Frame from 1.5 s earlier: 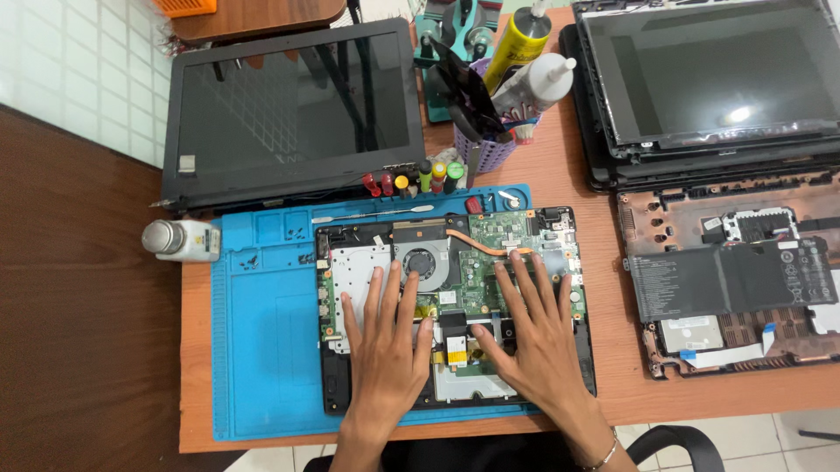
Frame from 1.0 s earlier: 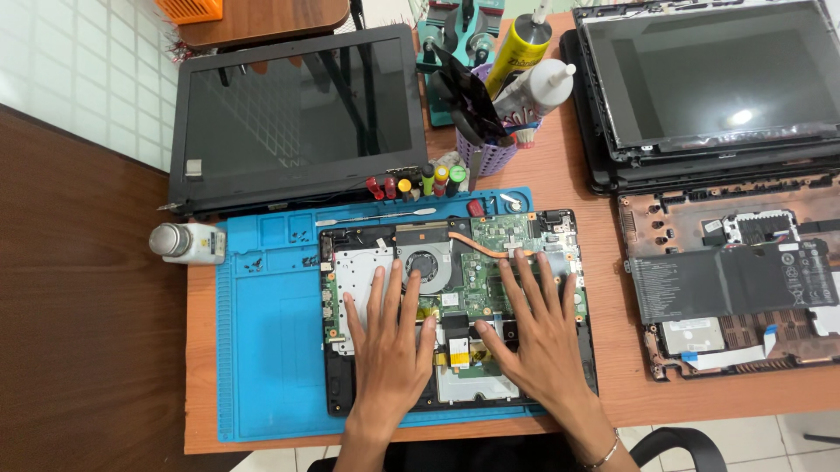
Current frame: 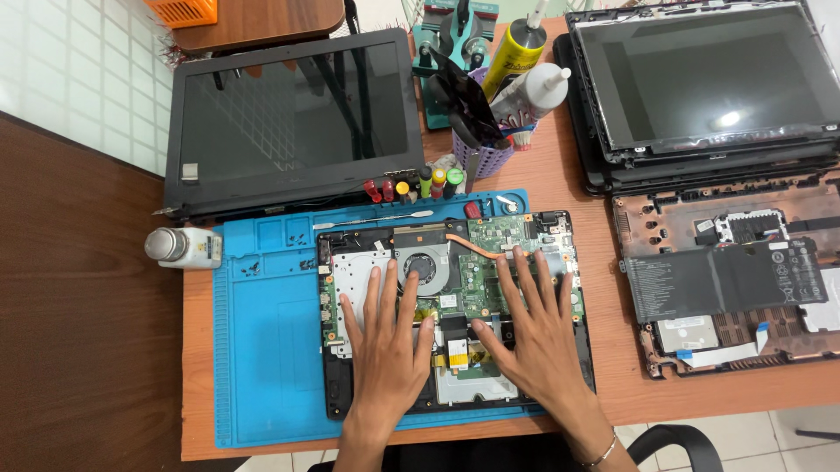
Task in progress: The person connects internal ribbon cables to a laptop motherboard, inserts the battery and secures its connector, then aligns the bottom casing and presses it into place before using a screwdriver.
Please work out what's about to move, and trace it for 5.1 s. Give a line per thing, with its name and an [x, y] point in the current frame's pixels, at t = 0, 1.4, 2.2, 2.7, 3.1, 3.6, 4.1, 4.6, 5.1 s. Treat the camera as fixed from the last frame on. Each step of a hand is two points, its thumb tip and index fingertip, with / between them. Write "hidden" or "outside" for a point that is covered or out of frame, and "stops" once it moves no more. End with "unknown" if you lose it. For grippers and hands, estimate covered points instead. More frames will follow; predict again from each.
white ribbon cable with blue ends: [726, 354] [726, 354] [726, 354] [726, 354] [726, 354] [726, 354] [749, 358] [749, 364] [704, 343]
left hand: [431, 320]/[412, 275] [324, 320]/[319, 290] [322, 321]/[326, 298] [339, 313]/[335, 289] [431, 298]/[428, 292] [600, 322]/[599, 310] [699, 371]/[708, 349] [701, 368]/[705, 356] [671, 343]/[672, 333]
right hand: [473, 324]/[502, 260] [574, 302]/[585, 257] [575, 309]/[583, 251] [574, 300]/[586, 251] [605, 309]/[603, 286] [741, 342]/[742, 329] [792, 353]/[806, 319] [788, 348]/[806, 319] [742, 340]/[756, 314]

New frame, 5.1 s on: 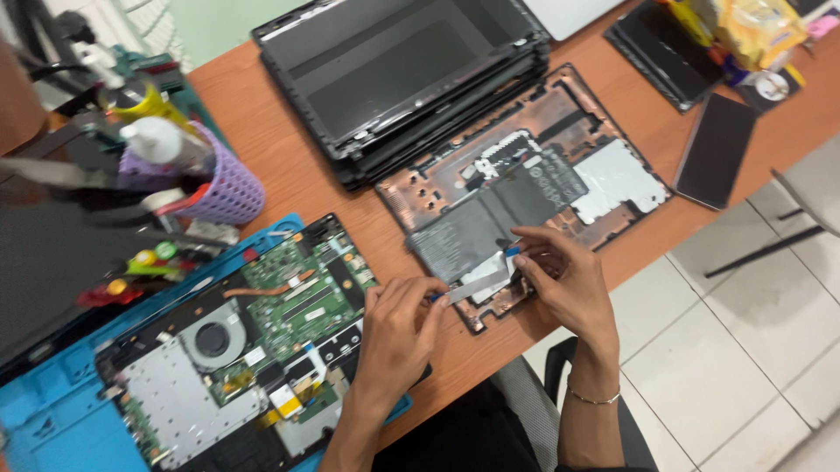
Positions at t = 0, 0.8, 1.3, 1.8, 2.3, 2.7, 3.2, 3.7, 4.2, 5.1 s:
white ribbon cable with blue ends: [478, 285] [312, 375] [276, 403] [271, 413] [286, 417] [286, 413] [279, 419] [223, 463] [209, 470] [205, 469]
left hand: [445, 302]/[443, 292] [264, 398]/[259, 385] [236, 435]/[230, 426] [227, 443]/[225, 434] [239, 447]/[235, 435] [241, 445]/[238, 433] [235, 446]/[230, 437] outside outside outside
right hand: [515, 261]/[516, 233] [352, 330]/[348, 316] [317, 378]/[299, 351] [317, 387]/[293, 351] [341, 387]/[319, 356] [337, 387]/[318, 354] [329, 393]/[306, 363] [270, 441]/[243, 402] [257, 440]/[226, 412] [251, 422]/[225, 411]

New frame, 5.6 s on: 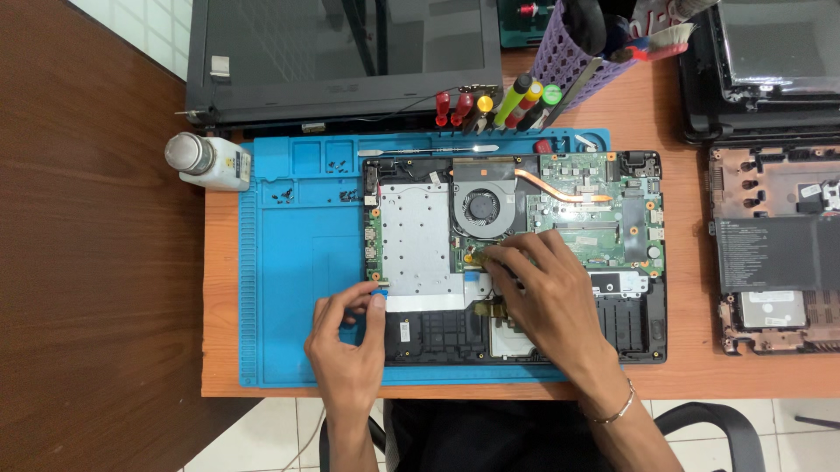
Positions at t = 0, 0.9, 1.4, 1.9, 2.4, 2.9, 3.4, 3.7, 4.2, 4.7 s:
white ribbon cable with blue ends: [430, 302] [426, 299] [421, 299] [420, 299] [418, 297] stops
left hand: [377, 299]/[372, 287] [372, 295]/[367, 282] [366, 292]/[362, 280] [366, 293]/[363, 281] [364, 293]/[361, 282] [364, 292]/[360, 281] [364, 292]/[361, 279] [368, 296]/[364, 281] [368, 296]/[359, 289] [356, 291]/[361, 292]
right hand: [492, 269]/[490, 251] [483, 274]/[481, 258] [466, 309]/[468, 280] [460, 311]/[464, 276] [460, 308]/[473, 281] [459, 307]/[474, 283] [457, 305]/[470, 281] [457, 304]/[461, 276] stops

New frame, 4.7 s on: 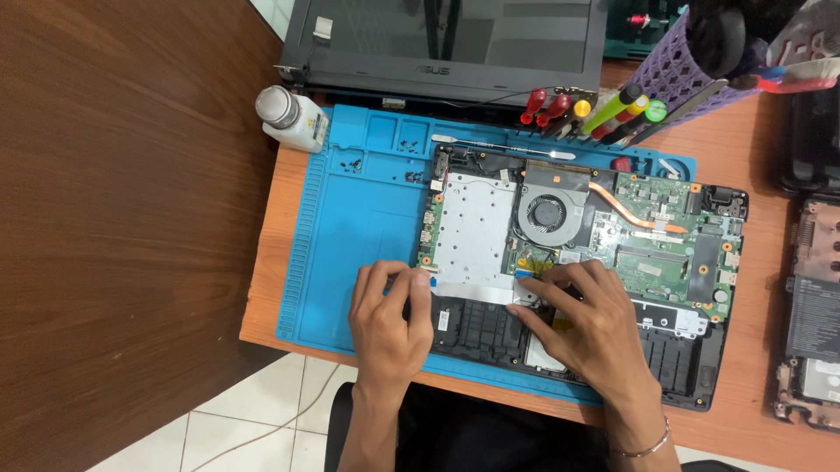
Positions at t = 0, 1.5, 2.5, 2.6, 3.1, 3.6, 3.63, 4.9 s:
left hand: [421, 275]/[423, 278] [427, 289]/[422, 277] [422, 293]/[421, 273] [423, 295]/[416, 276] stops

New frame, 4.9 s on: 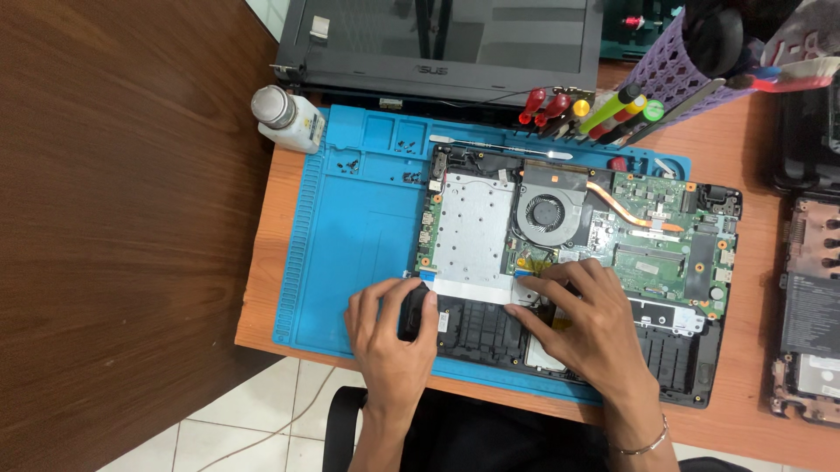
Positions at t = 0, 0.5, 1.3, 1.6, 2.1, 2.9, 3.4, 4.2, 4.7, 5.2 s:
left hand: [430, 298]/[416, 284] [429, 297]/[417, 281] [427, 297]/[420, 280] [428, 297]/[421, 281] [427, 297]/[419, 280] [426, 297]/[419, 281] [428, 297]/[415, 273] [422, 284]/[419, 260] [419, 286]/[420, 262] [422, 283]/[417, 256]

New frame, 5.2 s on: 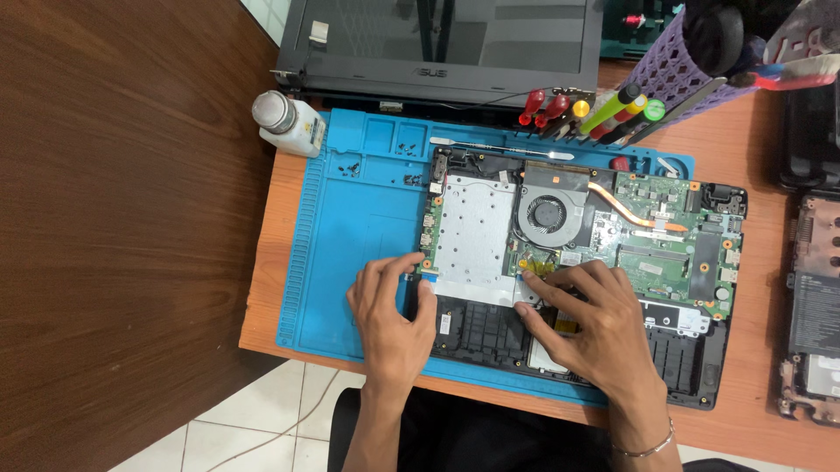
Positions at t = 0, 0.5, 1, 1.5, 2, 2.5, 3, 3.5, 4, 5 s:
left hand: [426, 284]/[420, 257] [428, 284]/[426, 266] [428, 286]/[429, 274] [428, 287]/[429, 276] [428, 288]/[428, 278] [428, 287]/[429, 278] [428, 284]/[421, 268] [431, 283]/[420, 266] [434, 283]/[422, 267] [502, 341]/[508, 305]

